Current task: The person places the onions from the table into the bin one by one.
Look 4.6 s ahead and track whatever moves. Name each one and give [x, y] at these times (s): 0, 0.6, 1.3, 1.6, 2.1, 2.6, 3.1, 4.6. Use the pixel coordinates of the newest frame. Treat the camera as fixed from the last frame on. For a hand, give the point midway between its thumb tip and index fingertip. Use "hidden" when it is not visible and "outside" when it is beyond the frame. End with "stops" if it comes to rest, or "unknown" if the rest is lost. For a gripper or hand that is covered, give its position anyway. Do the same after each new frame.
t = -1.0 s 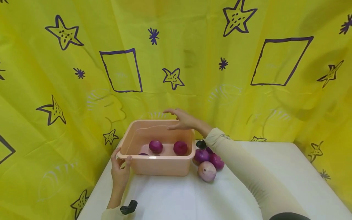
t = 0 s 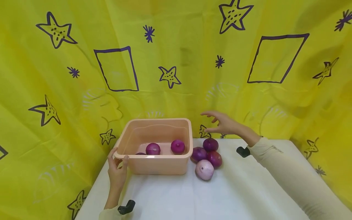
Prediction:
dark purple onion: [211, 145] [211, 145] [210, 144] [210, 144] [210, 145] [214, 140] [218, 125] [210, 114]
right hand: [206, 123] [212, 130] [214, 143] [213, 145] [213, 146] [216, 141] [221, 126] [213, 115]

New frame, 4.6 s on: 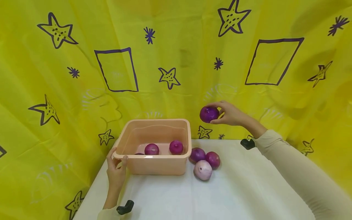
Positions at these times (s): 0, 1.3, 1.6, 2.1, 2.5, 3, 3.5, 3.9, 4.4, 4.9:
dark purple onion: [209, 114] [158, 128] [157, 128] [164, 145] stops
right hand: [211, 116] [159, 129] [158, 130] [160, 126] [168, 125] [190, 125] [202, 128] [210, 140] [216, 158] [215, 162]

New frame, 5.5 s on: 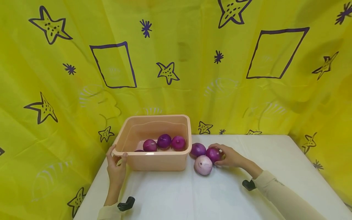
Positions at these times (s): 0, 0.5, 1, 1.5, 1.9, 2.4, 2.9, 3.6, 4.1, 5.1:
glossy magenta onion: [214, 155] [217, 145] [217, 131] [207, 112] [200, 109] [177, 112] [159, 119] [156, 124] [177, 151] [177, 151]
right hand: [215, 157] [218, 146] [217, 132] [208, 113] [199, 110] [177, 113] [158, 120] [155, 126] [155, 124] [182, 121]

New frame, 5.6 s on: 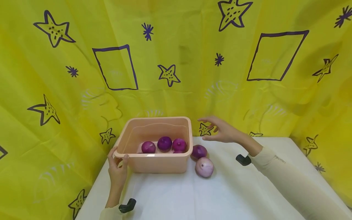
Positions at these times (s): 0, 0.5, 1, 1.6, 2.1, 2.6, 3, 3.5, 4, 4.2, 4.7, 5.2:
pale pink onion: [204, 167] [204, 167] [204, 167] [205, 167] [205, 167] [211, 155] [215, 130] [215, 115] [210, 114] [203, 114] [178, 113] [160, 119]
right hand: [204, 130] [208, 146] [208, 164] [207, 168] [208, 167] [213, 156] [219, 131] [219, 116] [213, 115] [205, 115] [180, 114] [162, 120]

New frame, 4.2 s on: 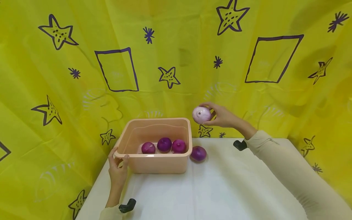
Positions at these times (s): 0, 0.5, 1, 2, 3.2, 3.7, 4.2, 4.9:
pale pink onion: [202, 115] [178, 114] [160, 120] [163, 151] stops
right hand: [204, 116] [179, 115] [162, 121] [159, 123] [195, 123] [201, 126] [202, 142] [199, 154]

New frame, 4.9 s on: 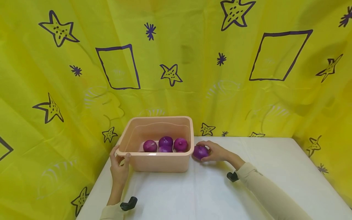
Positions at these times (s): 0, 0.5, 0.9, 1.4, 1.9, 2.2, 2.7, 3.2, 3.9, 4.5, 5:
violet purple onion: [201, 152] [201, 152] [201, 152] [206, 148] [211, 125] [211, 113] [209, 112] [189, 113] [159, 122] [156, 124] [157, 138]
right hand: [201, 153] [202, 153] [202, 153] [207, 149] [212, 127] [213, 116] [209, 113] [189, 115] [158, 123] [155, 126] [154, 123]

